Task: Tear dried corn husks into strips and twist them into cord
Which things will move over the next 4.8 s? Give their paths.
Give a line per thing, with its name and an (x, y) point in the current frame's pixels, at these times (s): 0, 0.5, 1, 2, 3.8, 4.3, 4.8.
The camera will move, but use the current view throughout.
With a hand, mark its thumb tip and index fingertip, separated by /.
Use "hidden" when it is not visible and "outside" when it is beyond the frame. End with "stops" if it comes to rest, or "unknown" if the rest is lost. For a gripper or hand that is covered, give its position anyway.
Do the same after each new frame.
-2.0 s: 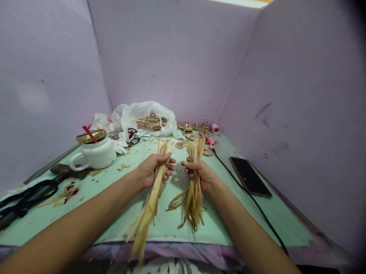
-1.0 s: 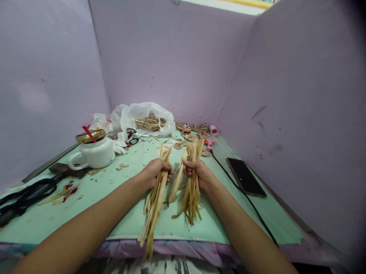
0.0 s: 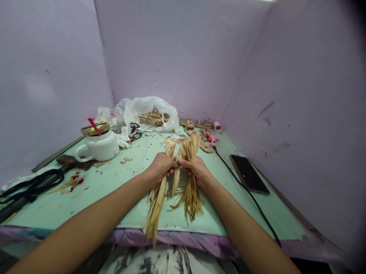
bunch of whole dried corn husks: (160, 189) (157, 188) (155, 186) (159, 194) (164, 201) (150, 188) (153, 189)
bundle of thin corn husk strips: (190, 177) (194, 175) (193, 172) (193, 167) (201, 160) (197, 160) (197, 163)
short pale corn husk leaf: (177, 170) (177, 173) (176, 169) (186, 160) (186, 166) (183, 161) (180, 169)
left hand: (179, 165)/(177, 164) (174, 166)/(173, 163) (179, 162)/(173, 162) (189, 161)/(183, 168) (191, 167)/(187, 173) (185, 159)/(180, 165) (178, 166)/(174, 165)
right hand: (178, 160)/(181, 161) (182, 158)/(189, 159) (184, 155)/(192, 158) (196, 148)/(195, 150) (207, 141)/(206, 154) (206, 145)/(206, 149) unknown

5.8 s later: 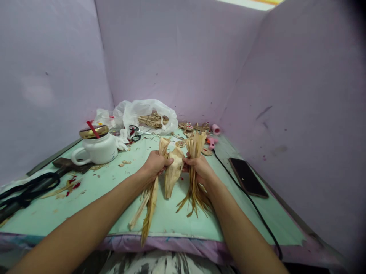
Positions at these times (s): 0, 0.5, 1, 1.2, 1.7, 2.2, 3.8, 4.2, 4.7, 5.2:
bunch of whole dried corn husks: (154, 186) (155, 190) (156, 192) (156, 194) (154, 187) (153, 191) (149, 184) (147, 183) (151, 185) (152, 187)
bundle of thin corn husk strips: (194, 174) (195, 171) (194, 176) (193, 178) (193, 178) (190, 176) (197, 173) (211, 163) (190, 178) (188, 178)
short pale corn husk leaf: (173, 171) (176, 175) (176, 177) (177, 181) (173, 170) (170, 172) (172, 164) (163, 163) (167, 169) (168, 171)
left hand: (173, 160)/(167, 161) (178, 167)/(174, 165) (177, 170)/(173, 168) (180, 171)/(174, 171) (173, 159)/(166, 160) (178, 164)/(170, 164) (169, 158)/(161, 156) (164, 156)/(158, 155) (170, 159)/(162, 159) (172, 161)/(167, 161)

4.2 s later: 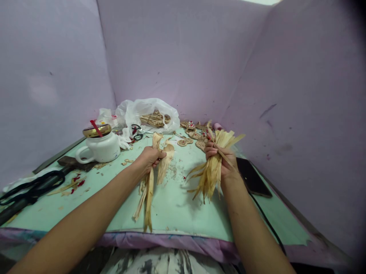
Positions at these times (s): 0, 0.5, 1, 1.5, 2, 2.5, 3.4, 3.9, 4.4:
bunch of whole dried corn husks: (150, 181) (153, 183) (154, 185) (154, 190) (156, 186) (151, 181) (152, 180) (153, 185) (154, 172)
bundle of thin corn husk strips: (214, 161) (193, 177) (191, 177) (190, 176) (191, 175) (199, 170) (196, 169) (191, 172) (188, 176)
short pale corn husk leaf: (165, 161) (169, 167) (171, 170) (172, 170) (175, 169) (172, 164) (167, 164) (169, 166) (175, 168)
left hand: (167, 154)/(161, 154) (173, 158)/(165, 158) (175, 160)/(169, 159) (176, 166)/(175, 164) (176, 160)/(169, 160) (169, 158)/(163, 157) (172, 156)/(164, 158) (173, 158)/(168, 160) unknown
right hand: (214, 146)/(217, 141) (184, 163)/(185, 160) (178, 164)/(183, 162) (178, 165)/(181, 163) (180, 162)/(184, 159) (194, 155)/(198, 150) (192, 153)/(192, 148) (189, 156)/(189, 154) (182, 160)/(180, 153)

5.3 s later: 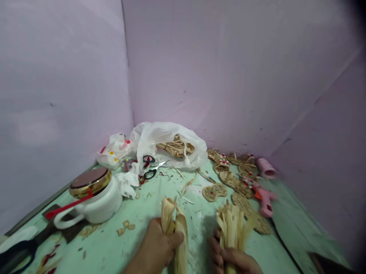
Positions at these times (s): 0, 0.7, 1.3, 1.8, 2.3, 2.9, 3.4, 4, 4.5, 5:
bunch of whole dried corn husks: (167, 232) (164, 228) outside outside outside outside outside outside outside outside
bundle of thin corn husk strips: (232, 245) (226, 246) outside outside outside outside outside outside outside outside
short pale corn husk leaf: (181, 245) (178, 238) (179, 270) outside outside outside outside (202, 273) outside (183, 248)
left hand: (184, 233)/(176, 237) (190, 235)/(178, 245) (188, 242)/(182, 249) (198, 242)/(195, 247) (199, 253)/(194, 254) (197, 259)/(194, 262) (199, 261)/(197, 264) (204, 251)/(197, 253) (208, 252)/(199, 257) (191, 230)/(183, 231)
right hand: (223, 252)/(217, 236) (217, 251)/(211, 236) (214, 259)/(213, 246) (199, 260)/(202, 258) (200, 259)/(204, 256) (203, 268)/(199, 254) (201, 271)/(199, 260) (208, 261)/(206, 251) (210, 266)/(209, 257) (291, 267)/(288, 249)

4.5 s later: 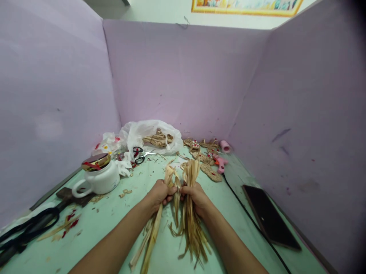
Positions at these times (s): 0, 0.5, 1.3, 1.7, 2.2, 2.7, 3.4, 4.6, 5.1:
bunch of whole dried corn husks: (158, 216) (150, 210) (158, 218) (157, 222) (153, 221) (154, 220) (156, 223) (142, 208) (156, 216)
bundle of thin corn husk strips: (190, 208) (218, 194) (190, 208) (189, 209) (192, 207) (190, 208) (187, 207) (214, 190) (186, 213)
short pale corn husk leaf: (177, 199) (166, 192) (172, 202) (174, 203) (177, 203) (175, 206) (176, 209) hidden hidden
left hand: (180, 188)/(175, 192) (170, 181)/(166, 184) (175, 191)/(174, 190) (184, 189)/(177, 193) (176, 192)/(172, 192) (175, 193)/(172, 194) (176, 192)/(174, 194) (165, 181)/(161, 181) (178, 186)/(173, 188)
right hand: (180, 192)/(180, 189) (215, 178)/(215, 173) (178, 188)/(180, 186) (177, 192)/(179, 188) (179, 190)/(183, 187) (177, 194)/(176, 190) (178, 193)/(177, 188) (208, 173)/(212, 172) (175, 190)/(172, 190)

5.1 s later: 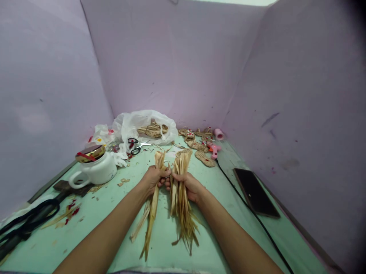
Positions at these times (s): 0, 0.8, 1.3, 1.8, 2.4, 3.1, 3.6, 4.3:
right hand: (170, 176)/(168, 175) (167, 181)/(170, 178) (165, 184)/(168, 182) (174, 177)/(175, 173) (171, 179)/(174, 174) (173, 177)/(175, 174) (175, 179)/(175, 175) (172, 177)/(172, 171)

